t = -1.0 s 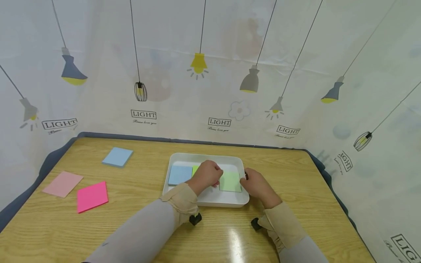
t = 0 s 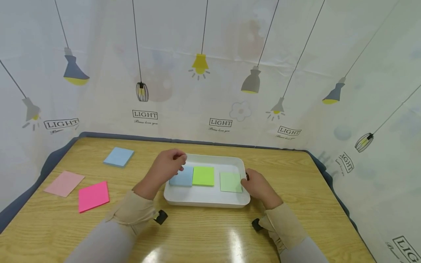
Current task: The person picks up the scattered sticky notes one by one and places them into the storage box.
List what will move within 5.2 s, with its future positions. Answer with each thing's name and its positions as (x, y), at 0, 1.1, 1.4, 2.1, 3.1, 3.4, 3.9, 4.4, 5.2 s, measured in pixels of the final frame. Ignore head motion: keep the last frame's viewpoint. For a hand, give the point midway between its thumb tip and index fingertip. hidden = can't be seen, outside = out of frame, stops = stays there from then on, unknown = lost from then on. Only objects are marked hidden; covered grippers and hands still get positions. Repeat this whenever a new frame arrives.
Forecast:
hot pink sticky note pad: (93, 197) (93, 197) (93, 197) (94, 195) (98, 201) (100, 201) (104, 202) (117, 189) (156, 175)
left hand: (188, 156) (124, 153) (117, 164) (111, 188) (109, 192) (112, 193) (114, 191) (121, 180) (155, 166)

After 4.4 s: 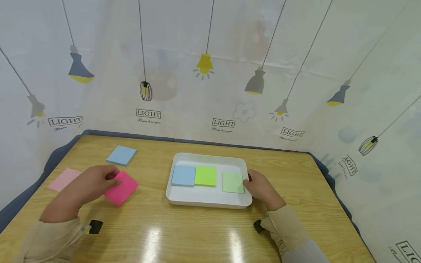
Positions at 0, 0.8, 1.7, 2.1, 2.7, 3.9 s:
hot pink sticky note pad: (120, 188) (159, 174) (199, 170) (207, 173) (203, 174) (204, 175)
left hand: (124, 179) (158, 165) (195, 164) (201, 167) (197, 169) (194, 163)

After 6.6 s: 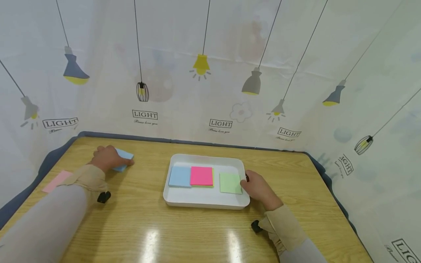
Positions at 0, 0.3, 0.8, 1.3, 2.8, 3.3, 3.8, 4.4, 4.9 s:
light blue sticky note pad: (120, 159) (119, 162) (122, 161) (125, 160) (168, 154) (186, 163) (204, 171) (218, 177) (223, 178)
left hand: (127, 156) (126, 156) (127, 155) (130, 149) (167, 146) (183, 153) (199, 163) (212, 169) (217, 170)

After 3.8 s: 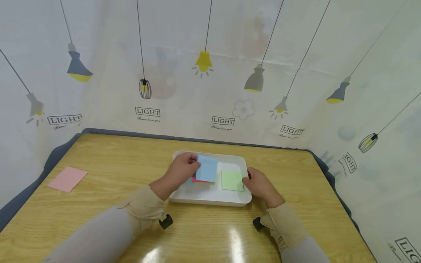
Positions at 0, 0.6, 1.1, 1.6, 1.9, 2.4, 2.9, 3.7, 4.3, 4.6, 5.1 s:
light blue sticky note pad: (206, 169) (220, 174) (225, 175) (228, 175) (229, 176) (233, 179) stops
left hand: (201, 160) (214, 166) (219, 167) (221, 169) (222, 169) (225, 170) (225, 169) (224, 168) (207, 165) (198, 162) (172, 153)

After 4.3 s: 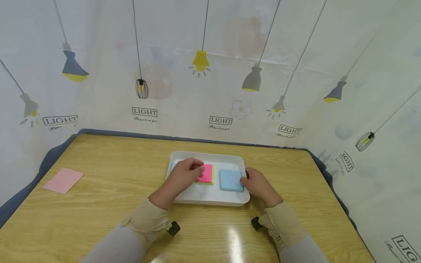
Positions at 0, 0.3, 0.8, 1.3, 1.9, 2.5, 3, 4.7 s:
left hand: (205, 165) (195, 162) (170, 154) (141, 148) (95, 151) (83, 162) (88, 168) unknown

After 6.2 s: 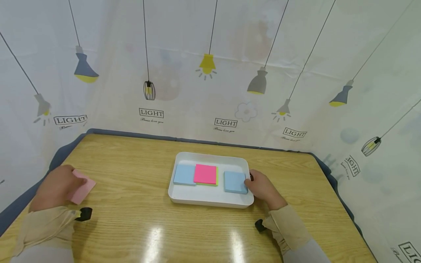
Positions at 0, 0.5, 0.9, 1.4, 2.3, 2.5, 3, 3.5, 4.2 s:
pale pink sticky note pad: (79, 186) (86, 179) (97, 176) (114, 169) (162, 161) (170, 162) (183, 168) (185, 172) (188, 173)
left hand: (89, 176) (94, 164) (102, 161) (115, 156) (159, 150) (167, 151) (180, 156) (182, 158) (184, 159)

